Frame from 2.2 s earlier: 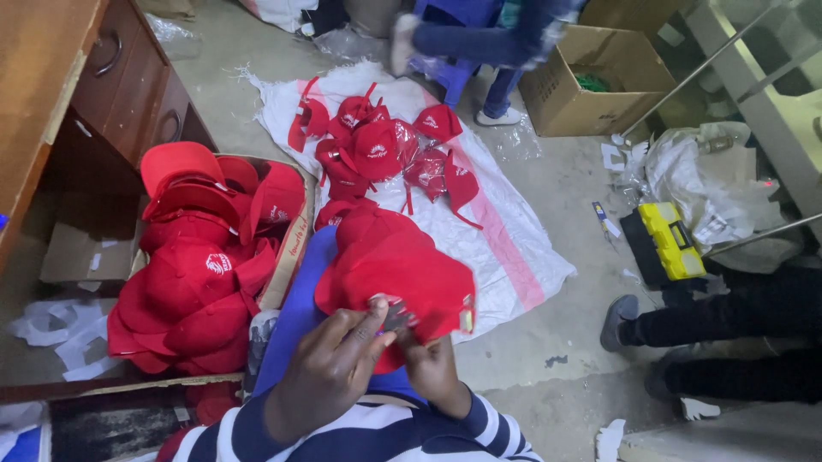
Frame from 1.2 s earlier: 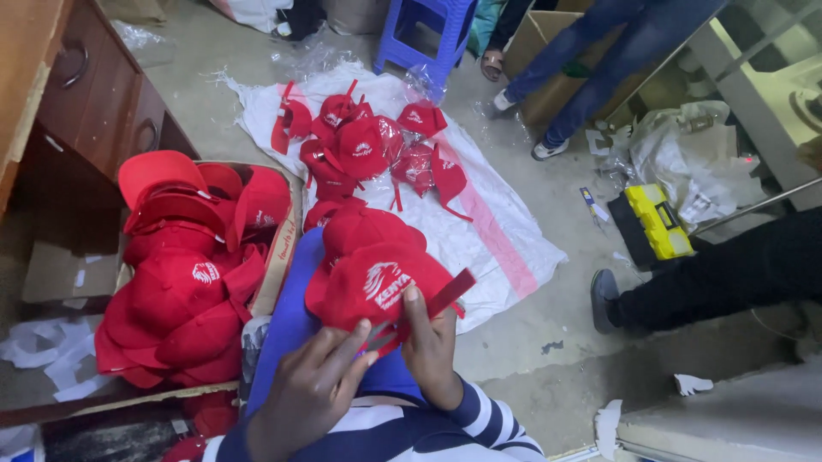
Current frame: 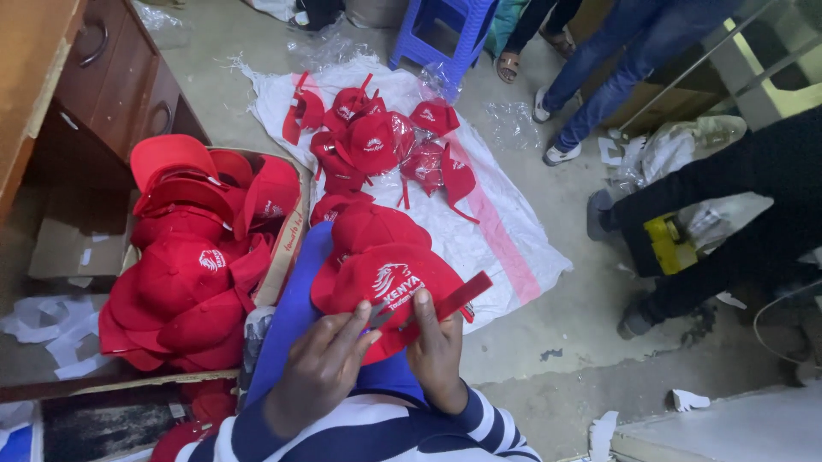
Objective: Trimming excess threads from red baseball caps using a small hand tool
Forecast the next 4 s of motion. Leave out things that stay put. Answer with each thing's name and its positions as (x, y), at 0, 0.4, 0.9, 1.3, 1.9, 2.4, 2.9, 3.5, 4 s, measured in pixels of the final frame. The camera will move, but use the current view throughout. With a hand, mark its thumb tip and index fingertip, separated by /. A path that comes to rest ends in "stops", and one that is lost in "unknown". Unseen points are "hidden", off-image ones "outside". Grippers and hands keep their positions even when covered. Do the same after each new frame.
left hand: (374, 334)/(366, 300) (373, 336)/(370, 304) (364, 347)/(379, 314) (368, 345)/(379, 310) (369, 345)/(380, 315) (369, 338)/(379, 308) (377, 336)/(384, 305) stops
right hand: (414, 301)/(402, 289) (428, 291)/(407, 290) (417, 296)/(403, 300) (420, 296)/(401, 292) (416, 302)/(404, 305) (434, 302)/(415, 285) (418, 315)/(412, 292) (425, 301)/(402, 308) (430, 298)/(406, 307)

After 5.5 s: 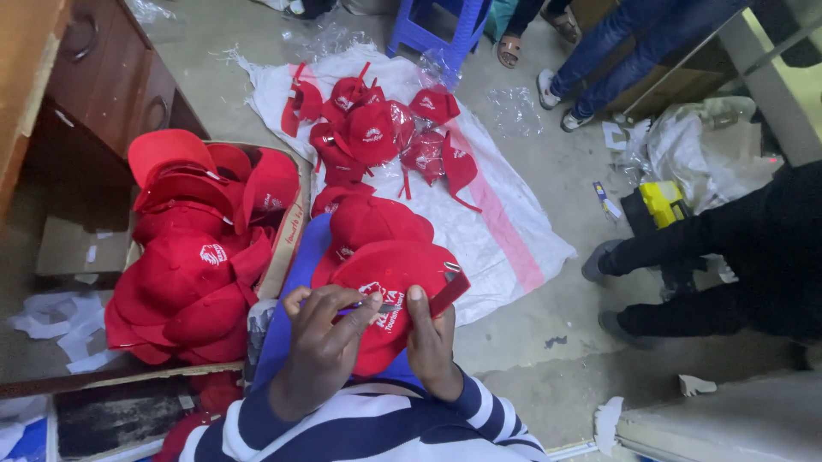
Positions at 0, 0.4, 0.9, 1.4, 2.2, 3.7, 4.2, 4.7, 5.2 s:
red baseball cap with white logo: (388, 298) (378, 285) (360, 309) (404, 315) (376, 278) (384, 279) stops
small purple thread snips: (363, 309) (358, 308) (313, 332) (344, 355) (366, 329) (339, 313) (349, 334) (336, 324) (335, 322)
left hand: (372, 317)/(380, 299) (364, 324)/(369, 288) (363, 353)/(357, 345) (381, 367)/(387, 358) (375, 323)/(371, 300) (359, 319)/(352, 322) (365, 334)/(365, 331) (364, 333)/(359, 339) (360, 325)/(354, 329)
right hand: (415, 290)/(394, 288) (390, 287)/(375, 299) (443, 284)/(376, 256) (397, 295)/(378, 292) (391, 289)/(382, 271) (398, 306)/(389, 298) (388, 316)/(391, 279) (383, 317)/(385, 291) (390, 311)/(389, 290)

